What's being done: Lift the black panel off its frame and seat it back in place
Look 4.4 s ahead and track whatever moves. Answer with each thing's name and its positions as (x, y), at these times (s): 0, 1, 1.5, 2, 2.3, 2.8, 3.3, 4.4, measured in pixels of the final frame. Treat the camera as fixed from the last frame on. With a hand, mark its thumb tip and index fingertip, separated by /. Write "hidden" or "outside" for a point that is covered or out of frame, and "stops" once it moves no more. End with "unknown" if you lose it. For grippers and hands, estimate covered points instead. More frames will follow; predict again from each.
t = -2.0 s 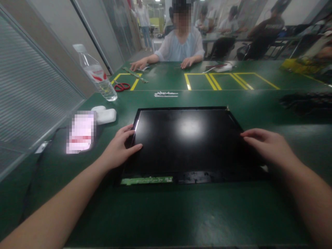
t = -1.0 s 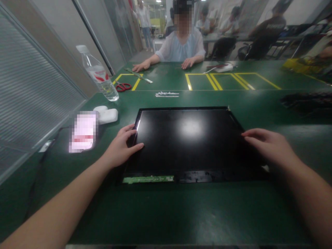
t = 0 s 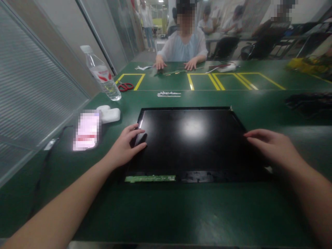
left hand: (145, 143)/(145, 133) (146, 147)/(146, 131) (138, 136)/(138, 121) (136, 133)/(134, 123) (137, 134)/(136, 125) (142, 139)/(142, 131) (143, 139)/(141, 131) (139, 136)/(140, 126)

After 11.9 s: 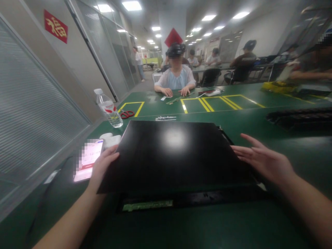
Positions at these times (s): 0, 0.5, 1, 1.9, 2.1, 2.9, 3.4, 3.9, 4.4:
black flat display panel: (174, 154) (179, 157) (181, 158) (184, 159) stops
left hand: (123, 154)/(121, 148) (127, 155)/(125, 148) (135, 158)/(131, 151) (137, 158)/(135, 154) (138, 158)/(136, 153) (141, 158)/(136, 153) stops
right hand: (248, 147)/(240, 136) (241, 148)/(238, 139) (241, 148)/(238, 141) (239, 150)/(238, 147) (237, 150)/(236, 148) (235, 154)/(231, 150) (235, 154)/(231, 150) (235, 155)/(232, 152) (235, 155)/(232, 153)

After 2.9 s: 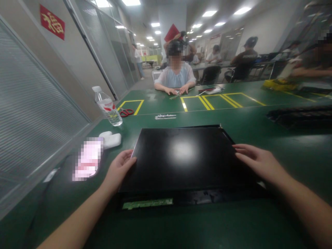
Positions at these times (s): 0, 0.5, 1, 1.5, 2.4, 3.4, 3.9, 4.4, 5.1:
right hand: (235, 153)/(232, 149) (235, 153)/(231, 148) (235, 153)/(232, 150) (235, 153)/(232, 151) (235, 153)/(232, 153) (236, 154)/(232, 156) (238, 152)/(231, 144) (239, 151)/(232, 141) (239, 152)/(234, 144)

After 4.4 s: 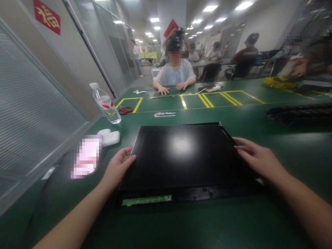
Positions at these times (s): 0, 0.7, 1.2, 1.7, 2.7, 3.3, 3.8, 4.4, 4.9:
right hand: (238, 149)/(232, 139) (237, 149)/(233, 141) (237, 150)/(233, 143) (236, 150)/(232, 144) (237, 150)/(231, 147) stops

